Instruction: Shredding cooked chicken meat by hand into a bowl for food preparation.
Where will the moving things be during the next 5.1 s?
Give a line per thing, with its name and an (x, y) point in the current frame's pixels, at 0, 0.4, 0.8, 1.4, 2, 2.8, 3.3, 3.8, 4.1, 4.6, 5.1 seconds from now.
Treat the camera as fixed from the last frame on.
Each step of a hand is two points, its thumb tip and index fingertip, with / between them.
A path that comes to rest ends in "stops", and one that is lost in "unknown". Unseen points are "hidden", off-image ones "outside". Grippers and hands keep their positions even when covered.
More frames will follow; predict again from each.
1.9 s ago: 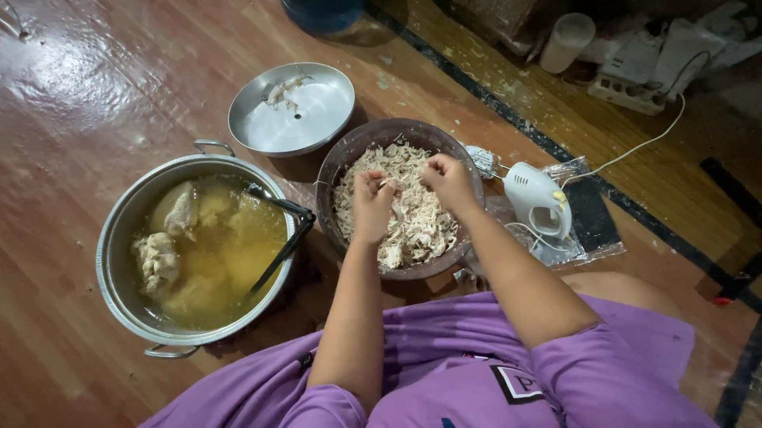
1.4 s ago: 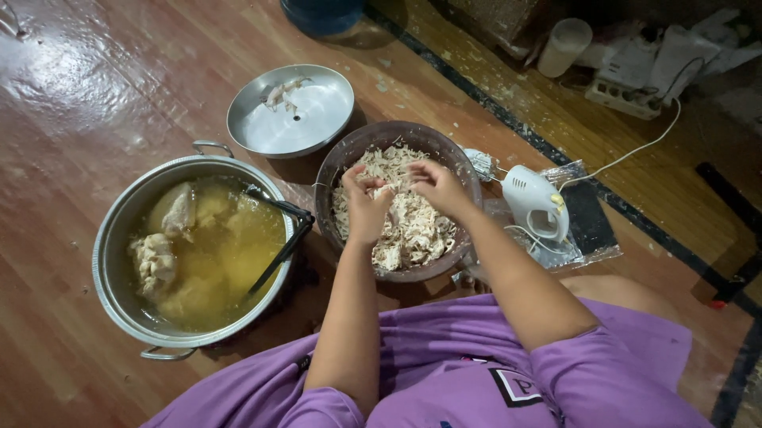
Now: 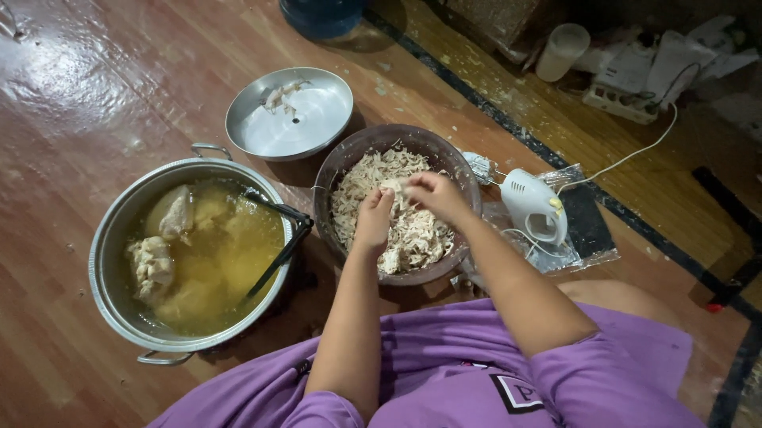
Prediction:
piece of cooked chicken: (393, 188) (393, 189) (386, 187) (393, 188) (392, 195) (397, 190) (396, 196) (389, 193) (387, 192) (376, 195) (391, 196)
left hand: (390, 188)/(395, 200) (396, 189)/(402, 200) (388, 188)/(388, 192) (391, 191)/(398, 193) (394, 199)/(390, 187) (396, 194)/(383, 184) (396, 196)/(379, 179) (394, 192)/(376, 177) (390, 192)/(381, 180) (389, 195)/(362, 173) (382, 190)/(366, 178)
right hand: (407, 189)/(408, 184) (405, 199)/(406, 193) (420, 184)/(422, 176) (420, 182)/(421, 177) (401, 198)/(406, 193) (412, 188)/(414, 184) (404, 194)/(416, 197) (404, 194)/(408, 191) (419, 178)/(420, 178) (417, 188)/(414, 175) (398, 199)/(399, 191)

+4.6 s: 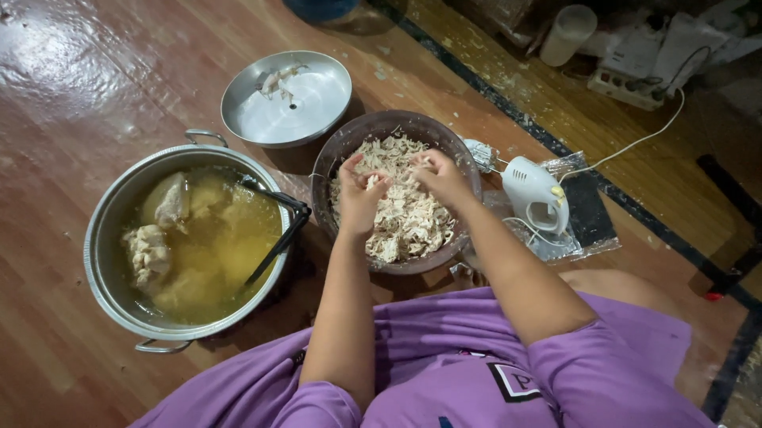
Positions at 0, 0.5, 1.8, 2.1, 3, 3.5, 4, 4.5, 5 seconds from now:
piece of cooked chicken: (375, 181) (390, 181) (399, 176) (401, 178) (385, 190) hidden hidden hidden hidden
left hand: (388, 180)/(361, 158) (380, 175)/(365, 163) (397, 184)/(392, 180) (391, 180)/(392, 177) (372, 193)/(373, 196) (340, 199)/(346, 191) (384, 192)/(376, 181) (369, 174)/(370, 163) (381, 173)/(376, 158)
right hand: (417, 173)/(413, 160) (398, 185)/(399, 176) (405, 177)/(406, 177) (398, 185)/(402, 182) (392, 184)/(393, 190) (392, 246)/(396, 244) (390, 187)/(396, 190) (403, 168)/(396, 157) (397, 170)/(394, 161)

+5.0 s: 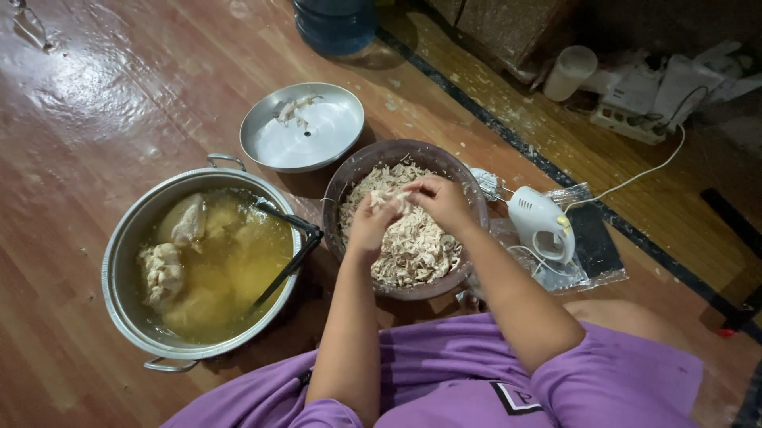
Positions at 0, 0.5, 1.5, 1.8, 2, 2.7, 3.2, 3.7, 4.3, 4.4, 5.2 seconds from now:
left hand: (394, 202)/(390, 188) (395, 196)/(398, 190) (395, 201)/(380, 183) (398, 197)/(381, 183) (395, 196)/(379, 184) (398, 198)/(383, 177) (390, 199)/(374, 185) (386, 197)/(369, 185) (390, 204)/(391, 194) stops
right hand: (410, 201)/(407, 192) (407, 203)/(407, 179) (409, 208)/(408, 201) (429, 183)/(427, 174) (404, 204)/(408, 206) (419, 193)/(420, 193) (409, 197)/(411, 194) (409, 199)/(412, 197) (402, 207)/(405, 203) (403, 206)/(409, 204) (420, 194)/(417, 185)

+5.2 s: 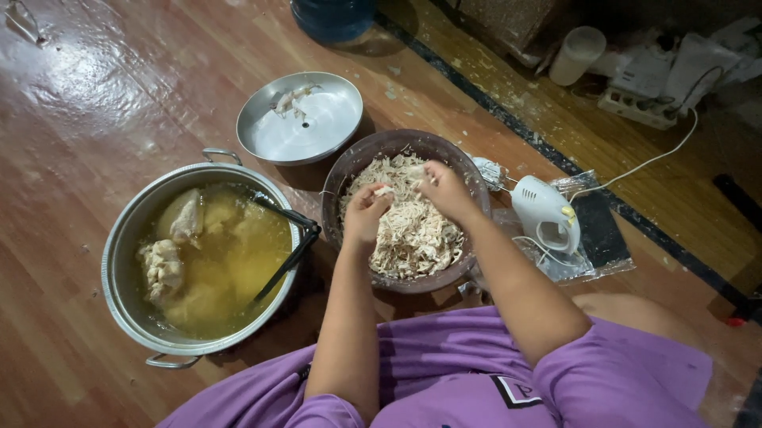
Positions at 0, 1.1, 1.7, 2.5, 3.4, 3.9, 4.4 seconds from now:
piece of cooked chicken: (385, 191) (396, 189) (395, 187) (398, 189) (398, 186) (403, 187) (408, 181)
left hand: (390, 196)/(389, 187) (393, 193)/(394, 191) (388, 189)/(392, 201) (390, 189)/(394, 196) (391, 193)/(387, 183) (390, 198)/(388, 187) (387, 194)/(369, 176)
right hand: (418, 186)/(414, 177) (406, 188)/(414, 201) (406, 195)/(413, 194) (400, 201)/(407, 201) (402, 197)/(405, 198) (405, 200)/(409, 197) (411, 189)/(409, 186)

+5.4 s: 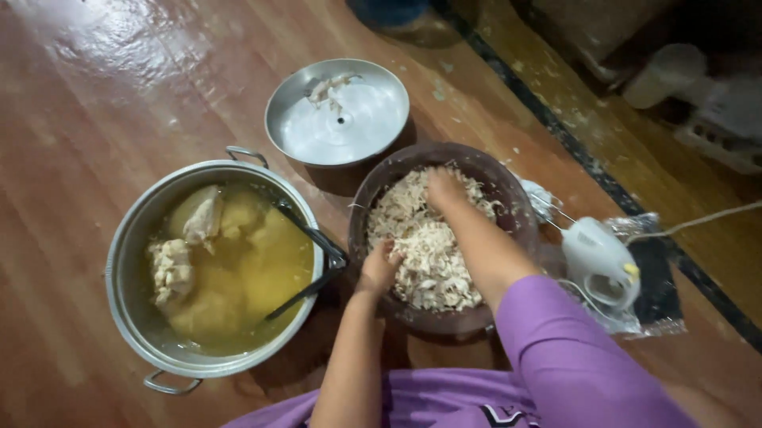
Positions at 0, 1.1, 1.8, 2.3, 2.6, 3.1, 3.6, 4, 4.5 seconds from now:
large chunk of cooked chicken: hidden (456, 226) (508, 271) (491, 290) (511, 292) (482, 270) (461, 245) (455, 245) (455, 252)
left hand: (401, 255)/(391, 244) (433, 231)/(431, 217) (518, 304)/(492, 265) (497, 307)/(468, 275) (533, 326)/(505, 281) (489, 287)/(464, 265) (466, 259)/(439, 229) (467, 256)/(443, 230) (469, 261)/(453, 241)
right hand: (431, 191)/(434, 173) (490, 234)/(492, 222) (515, 281)/(524, 266) (543, 284)/(551, 275) (524, 301)/(527, 286) (521, 274)/(522, 254) (490, 257)/(495, 235) (490, 253)/(487, 249) (483, 273)/(485, 263)

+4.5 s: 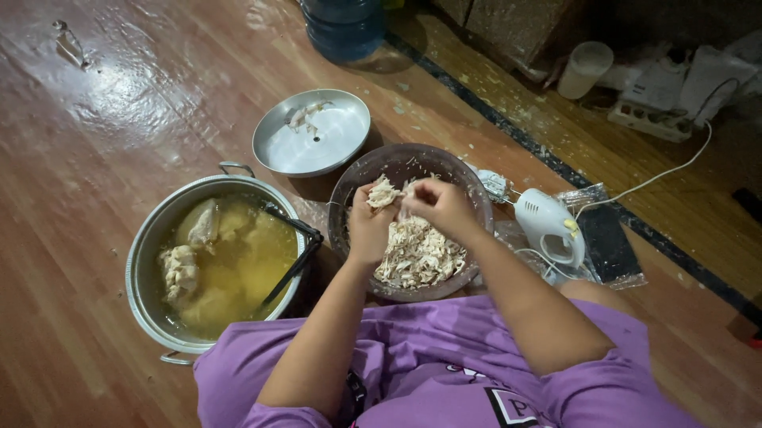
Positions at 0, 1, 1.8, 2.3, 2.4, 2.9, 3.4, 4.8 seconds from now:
left hand: (395, 199)/(382, 187) (387, 205)/(360, 177) (394, 207)/(368, 184) (380, 203)/(368, 182) (390, 203)/(376, 185) (395, 204)/(379, 192) (387, 200)/(390, 190) (394, 204)/(379, 195)
right hand: (407, 207)/(410, 201) (406, 206)/(411, 198) (400, 207)/(404, 200) (420, 198)/(419, 191) (406, 208)/(408, 195) stops

